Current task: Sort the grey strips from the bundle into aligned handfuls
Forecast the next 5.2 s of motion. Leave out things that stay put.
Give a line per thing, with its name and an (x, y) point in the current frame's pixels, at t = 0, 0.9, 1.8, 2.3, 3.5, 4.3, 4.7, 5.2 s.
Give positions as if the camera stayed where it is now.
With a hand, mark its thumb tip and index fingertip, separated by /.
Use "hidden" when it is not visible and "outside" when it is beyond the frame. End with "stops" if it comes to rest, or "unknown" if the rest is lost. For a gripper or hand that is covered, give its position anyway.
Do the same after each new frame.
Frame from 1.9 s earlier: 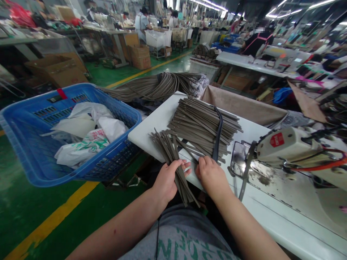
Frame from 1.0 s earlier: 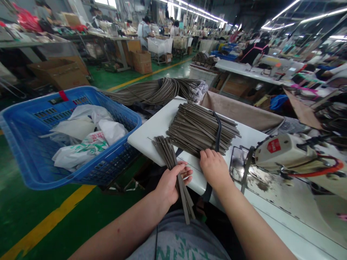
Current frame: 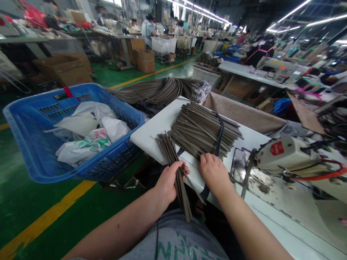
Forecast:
handful of grey strips: (176, 170) (181, 171) (178, 172) (176, 172) (177, 172) (182, 173) (183, 174) (180, 173)
left hand: (183, 160)/(185, 164) (195, 168)/(192, 168) (186, 164)/(185, 166) (184, 161)/(181, 167) (190, 166)/(186, 163) (191, 169)/(189, 168) (194, 169)/(191, 167) (190, 165)/(188, 167)
right hand: (204, 162)/(202, 160) (196, 168)/(197, 176) (202, 163)/(205, 153) (202, 166)/(203, 162) (192, 168)/(188, 168) (193, 172)/(192, 168) (191, 174)/(191, 170) (189, 172)/(184, 170)

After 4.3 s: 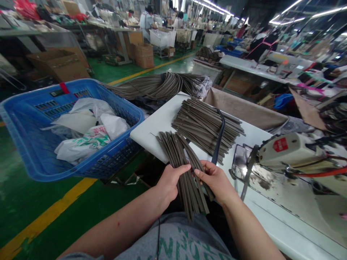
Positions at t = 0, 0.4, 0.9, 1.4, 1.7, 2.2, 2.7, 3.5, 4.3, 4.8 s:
handful of grey strips: (183, 170) (184, 172) (181, 170) (173, 163) (176, 168) (176, 169) (176, 168) (181, 169) (178, 170) (177, 169)
left hand: (192, 166)/(190, 165) (195, 166)/(192, 164) (192, 162)/(189, 164) (183, 160)/(182, 156) (185, 162)/(183, 160) (185, 163)/(183, 161) (187, 164)/(185, 162) (193, 165)/(190, 164) (191, 164)/(188, 163) (185, 163)/(185, 162)
right hand: (194, 170)/(194, 165) (193, 172)/(193, 167) (191, 169)/(185, 167) (202, 156)/(202, 147) (201, 163)/(200, 154) (202, 161)/(199, 158) (199, 168)/(197, 159) (196, 176)/(191, 163) (201, 166)/(200, 163) (204, 161)/(202, 165)

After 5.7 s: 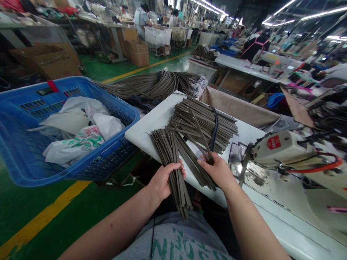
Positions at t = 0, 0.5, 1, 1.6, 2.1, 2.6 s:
right hand: (199, 160)/(202, 159) (200, 162)/(199, 165) (199, 163)/(201, 161) (200, 159)/(202, 156) (196, 162)/(198, 163) (190, 170)/(192, 168)

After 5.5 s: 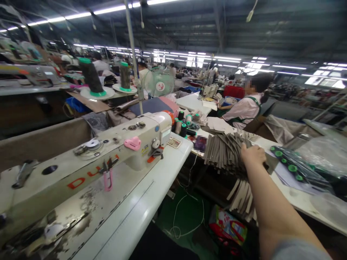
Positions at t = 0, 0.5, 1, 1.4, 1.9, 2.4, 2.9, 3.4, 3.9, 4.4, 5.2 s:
right hand: (244, 144)/(256, 147) outside unknown

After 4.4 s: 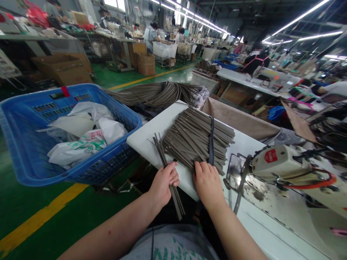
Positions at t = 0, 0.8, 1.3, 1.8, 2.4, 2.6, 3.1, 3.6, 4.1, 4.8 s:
handful of grey strips: (169, 176) (178, 171) (178, 170) (179, 172) (179, 172) (179, 172) (182, 173) (182, 173) (181, 173) (174, 172)
left hand: (177, 162)/(175, 166) (193, 164)/(191, 162) (186, 164)/(186, 163) (191, 166)/(186, 169) (189, 165)/(187, 166) (194, 167)/(188, 168) (190, 165)/(185, 172) (193, 167)/(192, 165) (192, 167)/(190, 165) (180, 161)/(179, 166)
right hand: (197, 171)/(195, 163) (193, 167)/(192, 165) (197, 168)/(194, 167) (192, 173)/(192, 177) (192, 173)/(190, 172) (189, 174)/(187, 174) (192, 173)/(189, 173) (191, 174)/(190, 175) (190, 175)/(186, 172) (196, 163)/(199, 157)

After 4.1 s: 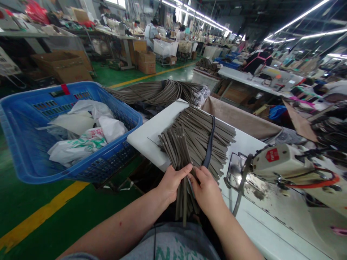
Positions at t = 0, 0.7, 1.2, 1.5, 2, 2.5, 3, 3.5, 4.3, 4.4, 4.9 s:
handful of grey strips: (182, 171) (174, 170) (174, 170) (176, 170) (180, 172) (181, 173) (182, 172) (177, 173) (175, 174) (173, 173) (171, 175)
left hand: (192, 165)/(191, 163) (180, 159)/(179, 164) (184, 160)/(182, 162) (189, 163)/(185, 163) (193, 166)/(188, 170) (192, 165)/(188, 170) (193, 165)/(190, 168) (184, 162)/(182, 164) (185, 164)/(182, 164) (183, 162)/(180, 165) (180, 163)/(177, 166)
right hand: (191, 173)/(187, 170) (197, 162)/(200, 156) (204, 157)/(204, 154) (198, 162)/(198, 167) (193, 171)/(189, 176) (193, 172)/(189, 175) (193, 173)/(189, 176) (189, 171)/(186, 169) (190, 171)/(188, 170) (192, 170)/(192, 165) (195, 169)/(194, 168)

